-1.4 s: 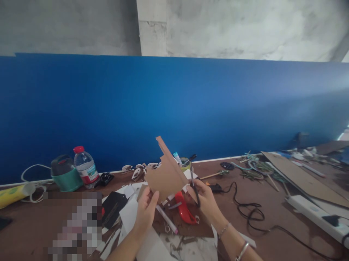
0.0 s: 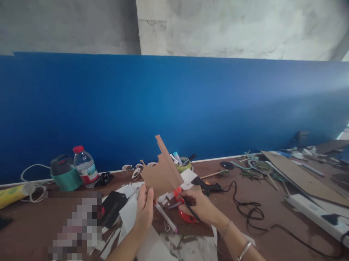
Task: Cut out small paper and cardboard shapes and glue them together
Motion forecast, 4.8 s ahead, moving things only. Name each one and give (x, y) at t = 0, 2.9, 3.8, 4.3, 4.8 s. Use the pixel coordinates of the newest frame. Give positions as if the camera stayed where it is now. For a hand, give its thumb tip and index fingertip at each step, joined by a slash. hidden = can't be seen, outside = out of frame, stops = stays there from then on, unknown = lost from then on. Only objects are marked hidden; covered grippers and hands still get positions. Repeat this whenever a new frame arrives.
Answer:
left hand: (153, 187)/(156, 186) (157, 189)/(157, 184) (162, 193)/(164, 194) stops
right hand: (180, 208)/(177, 203) (177, 201)/(175, 204) (179, 203)/(176, 199) (178, 200)/(177, 200) (176, 201)/(178, 201)

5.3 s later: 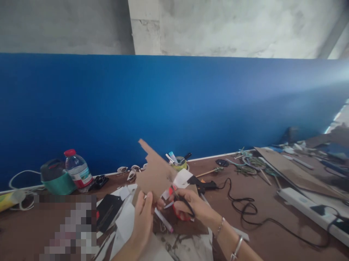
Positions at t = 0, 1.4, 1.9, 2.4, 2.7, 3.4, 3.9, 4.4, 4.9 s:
brown cardboard sheet with jagged edge: (155, 176) (154, 174) (154, 174) (154, 173) (154, 174) (154, 174) (148, 177) (143, 179) (146, 182)
black-handled scissors: (178, 197) (180, 195) (180, 196) (180, 196) (180, 196) (177, 199) (172, 202) stops
right hand: (173, 204)/(171, 203) (173, 203)/(173, 200) (173, 202)/(173, 201) (173, 203)/(173, 202) (173, 204)/(173, 201) (170, 207)/(173, 209) (165, 210)/(167, 213) (163, 217)/(163, 215) (160, 215)/(163, 214)

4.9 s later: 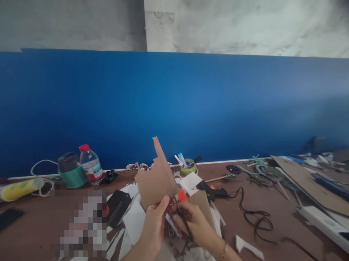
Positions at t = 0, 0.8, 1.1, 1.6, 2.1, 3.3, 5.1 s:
brown cardboard sheet with jagged edge: (155, 183) (156, 181) (157, 182) (159, 182) (161, 180) (161, 183) (171, 195)
black-handled scissors: (179, 210) (180, 209) (180, 210) (179, 210) (179, 208) (179, 211) (190, 194)
left hand: (170, 196)/(173, 195) (169, 196)/(170, 199) (168, 195)/(169, 200) (172, 198)/(172, 203) (172, 196)/(171, 198) (172, 199)/(170, 199) (178, 209)/(173, 198)
right hand: (169, 220)/(171, 218) (176, 217)/(179, 221) (173, 219)/(177, 222) (170, 216)/(172, 216) (171, 215)/(176, 218) (170, 220)/(172, 219) (181, 201)/(183, 195)

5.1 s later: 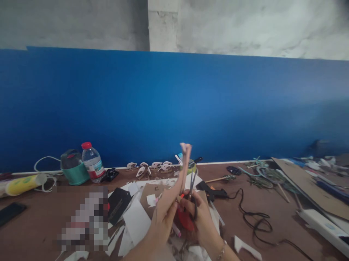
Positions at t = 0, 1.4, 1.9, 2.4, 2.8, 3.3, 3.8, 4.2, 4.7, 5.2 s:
brown cardboard sheet with jagged edge: (171, 194) (137, 200) stops
black-handled scissors: (190, 194) (195, 193) (194, 192) (196, 193) (189, 199) (179, 207) stops
right hand: (181, 200)/(183, 195) (189, 201)/(187, 194) (189, 201)/(188, 194) (186, 198)/(188, 194) (178, 207)/(181, 199) (171, 218)/(172, 214) (171, 220)/(172, 212) (171, 215)/(173, 215) (172, 213)/(175, 216) (172, 215)/(178, 219)

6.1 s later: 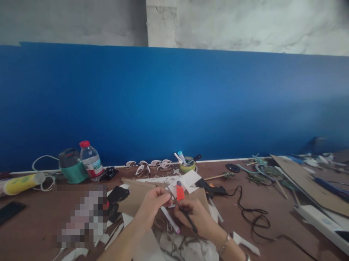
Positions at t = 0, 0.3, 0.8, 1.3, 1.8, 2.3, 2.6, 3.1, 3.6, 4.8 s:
black-handled scissors: (180, 207) (180, 207) (184, 197) (185, 197) (179, 206) (180, 207) (180, 206) (179, 205) (180, 206) (185, 210)
left hand: (172, 193)/(167, 198) (172, 193)/(167, 199) (178, 208)/(176, 209) (178, 199)/(174, 200) (175, 197)/(170, 200) (174, 197)/(169, 200) (173, 195)/(168, 199) (175, 195)/(169, 198) (174, 196)/(169, 200) (174, 200)/(170, 201)
right hand: (172, 214)/(179, 221) (174, 215)/(181, 221) (178, 202)/(180, 205) (177, 201)/(181, 206) (171, 219)/(173, 216) (172, 218)/(175, 218) (175, 215)/(178, 219) (173, 214)/(177, 219) (176, 217)/(177, 217) (183, 217)/(183, 222)

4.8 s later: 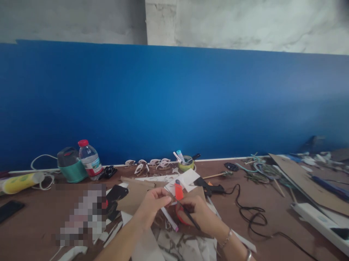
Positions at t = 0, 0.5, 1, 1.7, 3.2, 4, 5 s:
black-handled scissors: (183, 208) (185, 209) (185, 201) (183, 195) (183, 196) (184, 196) (182, 200)
left hand: (173, 199)/(168, 200) (173, 199)/(169, 201) (174, 197)/(172, 197) (176, 196)/(174, 202) (175, 198)/(175, 201) (177, 198)/(172, 205) (173, 196)/(169, 200)
right hand: (181, 215)/(181, 220) (185, 215)/(186, 220) (179, 207)/(181, 211) (176, 200)/(181, 203) (176, 203)/(178, 205) (176, 202)/(180, 202) (175, 205)/(177, 205)

